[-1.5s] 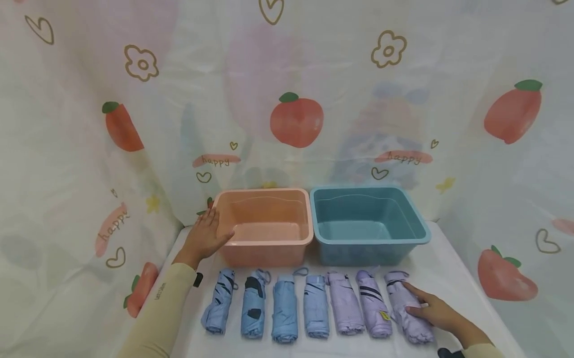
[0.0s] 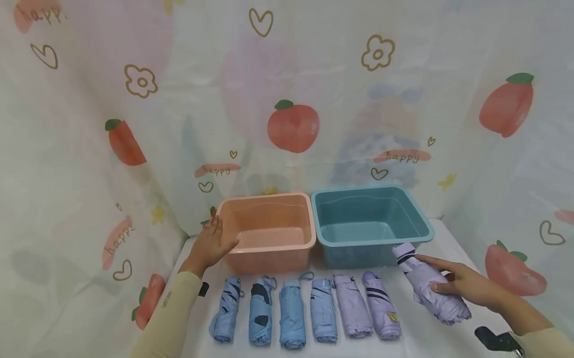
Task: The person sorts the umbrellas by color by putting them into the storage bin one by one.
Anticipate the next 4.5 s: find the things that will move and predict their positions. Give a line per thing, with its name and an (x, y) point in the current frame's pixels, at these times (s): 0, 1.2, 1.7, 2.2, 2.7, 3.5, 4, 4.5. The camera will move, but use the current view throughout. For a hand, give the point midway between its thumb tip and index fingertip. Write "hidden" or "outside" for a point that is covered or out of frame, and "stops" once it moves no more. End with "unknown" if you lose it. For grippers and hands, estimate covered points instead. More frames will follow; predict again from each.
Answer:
lilac folded umbrella with thin black lines: (433, 285) (372, 213) (361, 226) (346, 231) (341, 233) (328, 232) stops
right hand: (430, 268) (371, 206) (364, 220) (355, 228) (349, 230) (335, 230) (363, 214) (393, 220)

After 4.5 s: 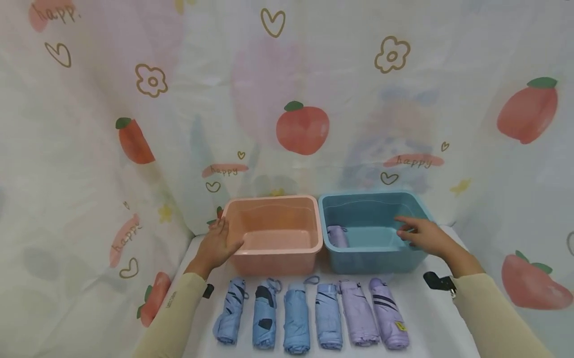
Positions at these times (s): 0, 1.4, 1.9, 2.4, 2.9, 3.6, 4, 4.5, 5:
purple folded umbrella with black stripes and yellow patch: (388, 314) (384, 314) (385, 315) (398, 309) (416, 281) (402, 221) (393, 219) (384, 231) (373, 237)
right hand: (403, 225) (390, 305) (386, 306) (403, 302) (421, 275) (408, 215) (398, 214) (393, 227) (382, 236)

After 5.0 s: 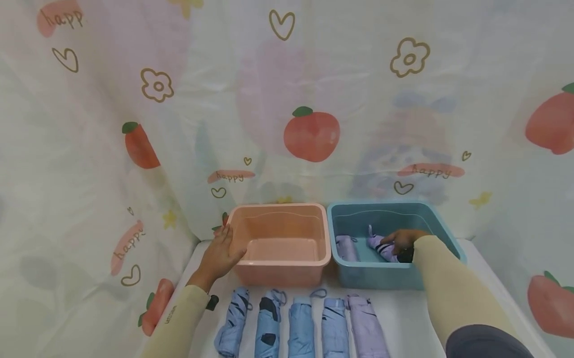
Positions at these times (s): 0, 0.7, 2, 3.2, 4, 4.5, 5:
purple folded umbrella with black stripes and yellow patch: (386, 250) (379, 248) (372, 249) stops
right hand: (395, 249) (386, 251) (397, 241) (420, 302) (376, 331) (368, 328) (382, 329)

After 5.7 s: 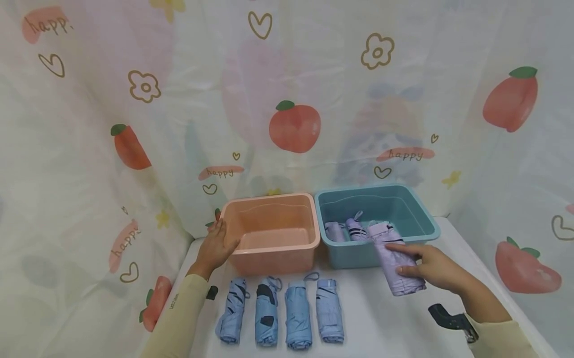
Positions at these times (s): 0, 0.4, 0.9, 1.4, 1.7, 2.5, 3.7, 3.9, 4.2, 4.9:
plain light purple folded umbrella: (396, 260) (403, 226) (397, 215) (390, 223) (382, 227) (378, 230) (365, 231) stops
right hand: (400, 258) (405, 225) (401, 212) (399, 221) (392, 226) (388, 231) (369, 230) (373, 224) (381, 213) (408, 212)

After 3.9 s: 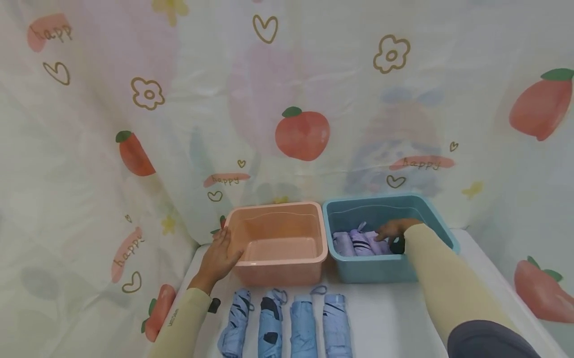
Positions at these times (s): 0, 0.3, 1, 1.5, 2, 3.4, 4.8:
blue folded umbrella with black streaks: (235, 325) (235, 325) (235, 325) (235, 325) (235, 325) (235, 325) (217, 317)
right hand: (385, 235) (394, 225) (424, 225) (432, 229) stops

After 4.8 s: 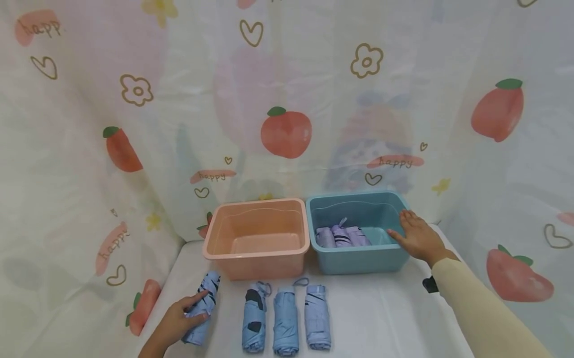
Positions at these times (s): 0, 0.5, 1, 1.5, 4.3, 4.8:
blue folded umbrella with black streaks: (203, 308) (201, 271) (228, 226) (247, 222) hidden hidden
left hand: (221, 302) (218, 267) (248, 223) (266, 221) unknown

